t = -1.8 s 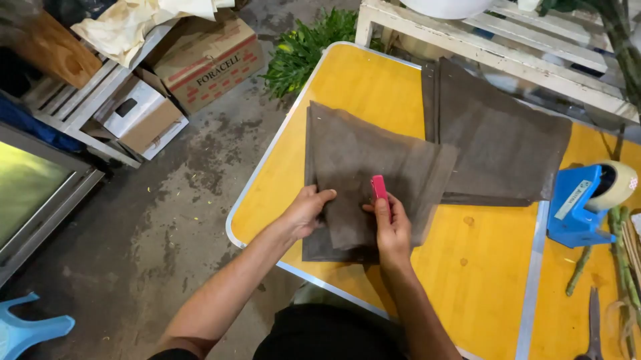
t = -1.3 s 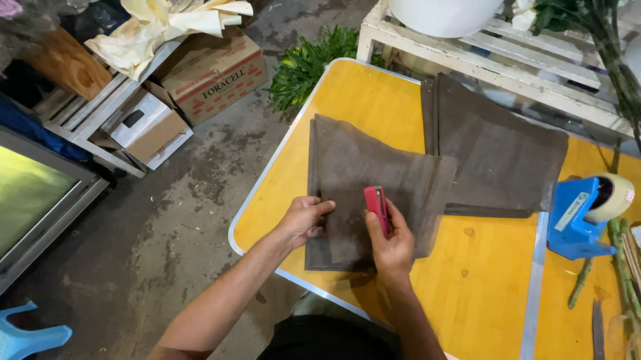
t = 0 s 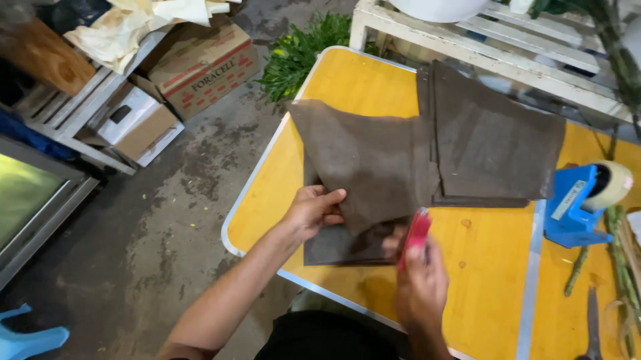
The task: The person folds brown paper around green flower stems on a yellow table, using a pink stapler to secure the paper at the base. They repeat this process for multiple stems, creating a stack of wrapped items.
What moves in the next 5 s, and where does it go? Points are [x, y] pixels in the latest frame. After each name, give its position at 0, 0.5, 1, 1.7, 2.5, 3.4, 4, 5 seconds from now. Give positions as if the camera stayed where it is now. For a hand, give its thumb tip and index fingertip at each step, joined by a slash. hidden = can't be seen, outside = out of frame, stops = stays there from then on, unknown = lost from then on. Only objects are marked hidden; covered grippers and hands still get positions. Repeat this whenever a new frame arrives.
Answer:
pink stapler: [415, 238] [380, 266] [383, 257] [378, 255] [375, 252] [540, 308] [542, 307] [552, 314]
brown wrapping paper sheet: [366, 162] [371, 166] [360, 174] [357, 174] [363, 180] [427, 124] [534, 141] [501, 138]
left hand: [345, 191]/[341, 197] [372, 206]/[368, 209] [363, 217]/[360, 223] [360, 219]/[356, 222] [376, 232]/[359, 232] [403, 137]/[399, 121] [457, 152]/[463, 145] [448, 147]/[430, 138]
right hand: [415, 244]/[405, 231] [383, 264]/[373, 261] [386, 252]/[376, 256] [378, 247]/[371, 256] [372, 249]/[371, 261] [543, 315]/[573, 310] [547, 318]/[584, 316] [570, 318]/[607, 323]

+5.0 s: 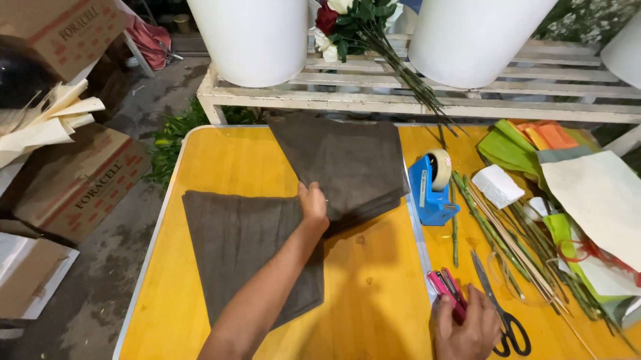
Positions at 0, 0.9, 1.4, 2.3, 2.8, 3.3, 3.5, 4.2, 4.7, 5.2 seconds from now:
brown wrapping paper sheet: [245, 245] [245, 245] [260, 257] [242, 248] stops
pile of colored paper scraps: [591, 200] [591, 200] [591, 200] [591, 200] [613, 214] [614, 210] [614, 210] [614, 210] [620, 212] [615, 207]
left hand: [313, 185]/[301, 181] [305, 189]/[294, 174] [239, 299]/[231, 279] [247, 315]/[253, 294] [243, 314]/[249, 294] [244, 314]/[250, 297] [246, 313]/[251, 296] [246, 313]/[251, 297] [246, 315]/[248, 300] [244, 318]/[246, 301]
right hand: [446, 296]/[471, 286] [353, 216]/[359, 202] [310, 287]/[314, 271] [503, 239]/[494, 249] [542, 242]/[544, 241] [501, 250]/[509, 254] [499, 253]/[497, 254] [519, 212]/[525, 196] [532, 237]/[529, 239] [554, 249]/[552, 245]

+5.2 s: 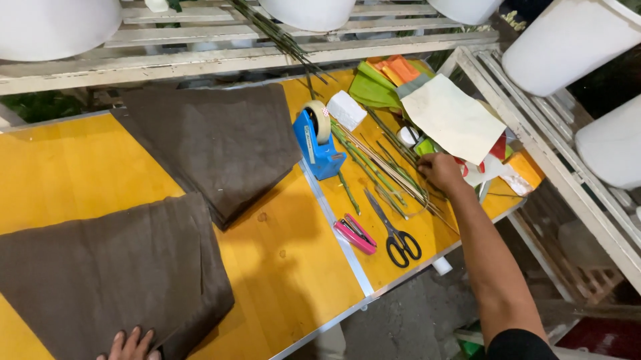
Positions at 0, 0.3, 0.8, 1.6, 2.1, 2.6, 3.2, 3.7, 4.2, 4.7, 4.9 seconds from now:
green flower stem: hidden hidden hidden hidden hidden hidden hidden hidden [421, 151] [416, 144] [416, 129]
thin dark stem: hidden hidden hidden [411, 165] [432, 137] hidden hidden hidden hidden hidden hidden
left hand: [155, 347]/[152, 328] [156, 346]/[152, 325] [157, 347]/[154, 328] [157, 347]/[153, 328] [156, 342]/[152, 322] [155, 343]/[152, 325] [162, 340]/[160, 337] [158, 337]/[155, 325] [159, 337]/[159, 329] [164, 336]/[159, 318] [149, 344]/[153, 325]
right hand: [419, 168]/[418, 165] [405, 174]/[410, 180] [422, 164]/[423, 157] [406, 169]/[409, 170] [432, 145]/[430, 143] [414, 170]/[432, 155] [434, 164]/[431, 154] [434, 169]/[434, 164] [423, 160]/[436, 144] [416, 153]/[414, 159] [412, 146]/[410, 145]

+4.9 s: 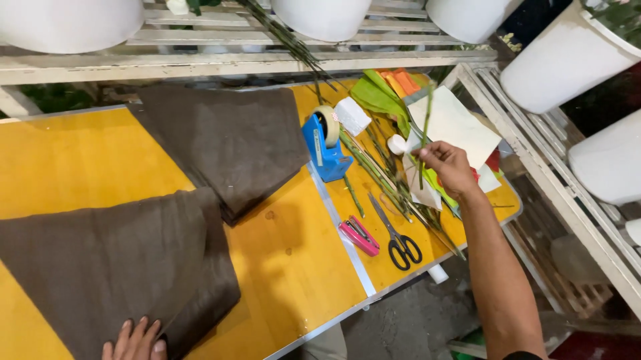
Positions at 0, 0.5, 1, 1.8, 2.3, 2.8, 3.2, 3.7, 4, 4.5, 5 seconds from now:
brown wrapping paper sheet: [120, 265] [120, 268] [119, 285] [62, 346] [48, 354] [49, 358] [39, 359] [100, 305] [132, 299] [149, 288] [150, 289]
green flower stem: [425, 138] [442, 120] [304, 211] [66, 301] [58, 314] [52, 317] [4, 279] hidden hidden hidden hidden
left hand: [154, 340]/[158, 321] [159, 340]/[160, 322] outside/[113, 335] outside outside outside outside outside/[99, 333] [30, 336]/[13, 316] [71, 305]/[25, 303] [61, 315]/[5, 303]
right hand: [421, 154]/[419, 153] [434, 133]/[435, 124] [303, 212]/[298, 221] [73, 316]/[66, 293] [62, 327]/[55, 303] [60, 327]/[47, 301] [82, 323]/[88, 322] [184, 232]/[168, 238] [224, 271]/[232, 238] [225, 291]/[237, 247] [229, 291]/[238, 250]

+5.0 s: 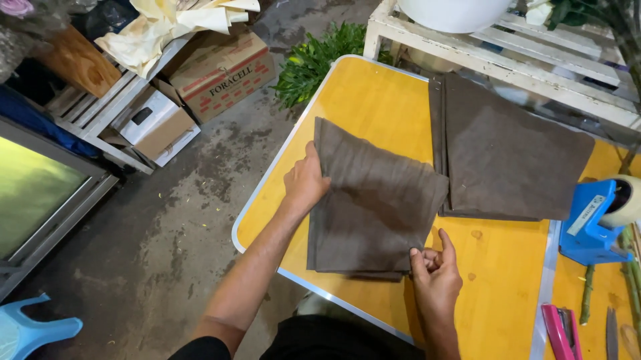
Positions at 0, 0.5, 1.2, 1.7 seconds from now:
brown wrapping paper sheet: [373, 205] [372, 205] [370, 185] [307, 199]
left hand: [326, 179]/[313, 152] [326, 171]/[318, 163] [338, 246]/[335, 219] [250, 237]/[273, 235]
right hand: [416, 252]/[442, 232] [418, 255]/[440, 234] [326, 216]/[337, 187] [323, 193]/[321, 179]

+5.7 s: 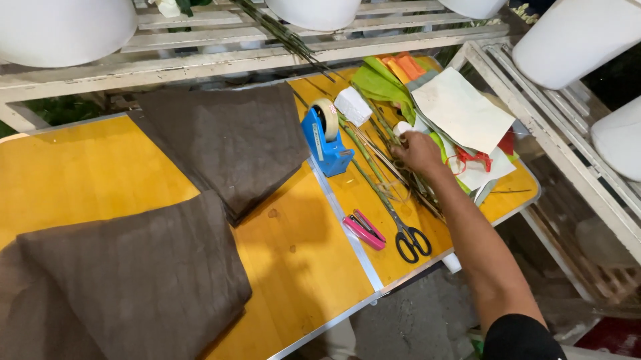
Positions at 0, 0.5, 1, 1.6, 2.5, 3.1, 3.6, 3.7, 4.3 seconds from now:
brown wrapping paper sheet: hidden hidden [107, 307] [77, 354] [104, 332] [74, 351] [79, 330] [105, 312] [151, 286]
green flower stem: hidden [375, 161] [387, 122] [177, 268] [58, 335] [71, 319] hidden hidden hidden
right hand: [390, 152]/[395, 146] [366, 163]/[368, 161] [383, 139]/[382, 128] [187, 240]/[166, 243] outside/[74, 340] [92, 340]/[111, 333] [119, 321]/[105, 321] [125, 309]/[107, 306] [220, 280]/[230, 240]

